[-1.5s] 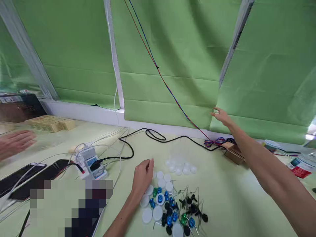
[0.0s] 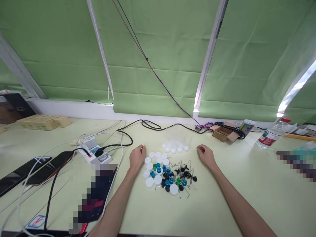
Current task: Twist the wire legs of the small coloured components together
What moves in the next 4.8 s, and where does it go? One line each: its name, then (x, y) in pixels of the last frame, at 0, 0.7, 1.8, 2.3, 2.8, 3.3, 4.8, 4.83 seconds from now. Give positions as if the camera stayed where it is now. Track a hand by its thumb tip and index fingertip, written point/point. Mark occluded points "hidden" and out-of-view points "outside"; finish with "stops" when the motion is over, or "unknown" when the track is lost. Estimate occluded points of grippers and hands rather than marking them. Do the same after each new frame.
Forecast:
pile of small coloured components and white caps: (168, 174) (168, 174) (168, 174) (169, 171) (167, 167) (168, 162) stops
left hand: (145, 147)/(145, 152) (145, 145)/(145, 148) (151, 142)/(150, 149) (152, 143)/(151, 149) (152, 141)/(152, 149) stops
right hand: (198, 148)/(197, 149) (198, 149)/(196, 149) (196, 144)/(196, 149) (150, 199)/(144, 196) (155, 188)/(148, 185) (160, 180)/(154, 175) (165, 183)/(161, 175) (165, 187)/(161, 177)

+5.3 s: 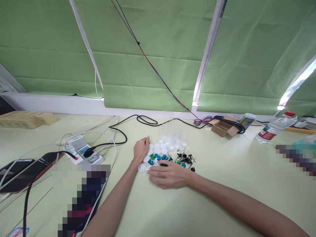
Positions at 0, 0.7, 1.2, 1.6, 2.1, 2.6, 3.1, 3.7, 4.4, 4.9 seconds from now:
left hand: (149, 137)/(150, 145) (148, 137)/(149, 145) (160, 143)/(154, 146) (167, 150)/(163, 157) (168, 160)/(162, 164) (168, 158)/(163, 165) (167, 154)/(162, 162) (165, 147)/(164, 154) (172, 152)/(172, 153) (172, 153)/(174, 152)
right hand: (158, 186)/(152, 180) (160, 176)/(157, 167) (183, 164)/(187, 151) (180, 159)/(182, 147) (179, 156)/(175, 151) (180, 156)/(177, 154) (174, 158)/(169, 156) (173, 156)/(170, 151) (175, 156)/(172, 157) (175, 156)/(172, 157)

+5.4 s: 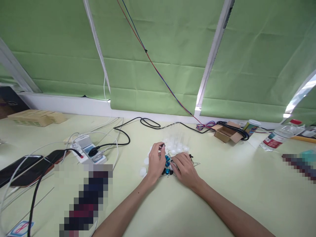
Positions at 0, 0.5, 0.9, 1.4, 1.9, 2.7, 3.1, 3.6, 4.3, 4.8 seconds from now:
left hand: (164, 147)/(166, 145) (158, 144)/(160, 144) (159, 143)/(161, 146) (163, 144)/(163, 144) (162, 142)/(165, 144) (163, 143)/(164, 144) stops
right hand: (173, 164)/(170, 161) (168, 171)/(164, 166) (168, 170)/(164, 163) (164, 168)/(161, 164) (163, 171)/(160, 167) (167, 165)/(164, 161) (167, 165)/(164, 161) (169, 161)/(168, 160) (171, 161)/(168, 158) (178, 158)/(173, 153)

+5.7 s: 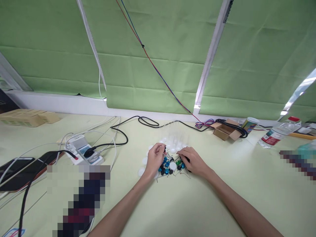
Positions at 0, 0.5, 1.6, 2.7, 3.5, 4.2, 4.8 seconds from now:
right hand: (182, 155)/(176, 155) (180, 157)/(176, 161) (181, 155)/(178, 157) (190, 155)/(180, 155) (192, 151)/(190, 154) (192, 155)/(189, 157) (191, 152)/(190, 157)

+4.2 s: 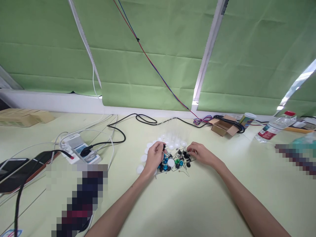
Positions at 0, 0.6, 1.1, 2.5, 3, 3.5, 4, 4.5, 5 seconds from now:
black component with wire legs: (164, 146) (164, 146) (165, 147) (173, 152) (173, 152) (173, 152) (172, 151) stops
left hand: (165, 142)/(167, 144) (165, 142)/(167, 145) (167, 144)/(167, 145) (175, 154)/(176, 153) (176, 154)/(176, 154) (176, 154)/(176, 154) (174, 152)/(175, 152) (174, 153)/(175, 152) (172, 152)/(175, 149)
right hand: (189, 152)/(187, 154) (188, 149)/(188, 153) (188, 149)/(185, 151) (186, 150)/(184, 150) (186, 150)/(184, 150) (185, 150)/(184, 150) (185, 150)/(183, 150) stops

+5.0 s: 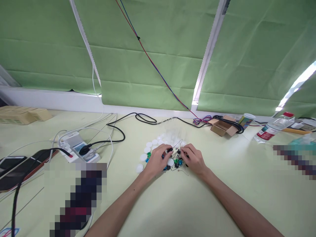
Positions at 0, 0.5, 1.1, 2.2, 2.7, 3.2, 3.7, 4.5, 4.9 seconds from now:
black component with wire legs: (170, 150) (170, 151) (172, 154) (172, 155) (166, 147) (164, 146) (165, 146) (166, 149) (169, 151)
small dark component with wire legs: (185, 153) (186, 154) (180, 151) (180, 152) (176, 142) hidden hidden hidden hidden
left hand: (171, 151)/(174, 149) (172, 152)/(175, 149) (176, 156)/(179, 154) (176, 156)/(179, 154) (171, 147)/(171, 145) (168, 145)/(167, 145) (169, 145)/(168, 145) (168, 144)/(170, 146) (171, 146)/(172, 149)
right hand: (183, 150)/(180, 151) (182, 150)/(180, 151) (180, 148)/(180, 151) (179, 149)/(180, 153) (179, 149)/(178, 149) (175, 165)/(171, 166) (166, 173)/(166, 174) (169, 166)/(168, 169) (181, 152)/(178, 153)

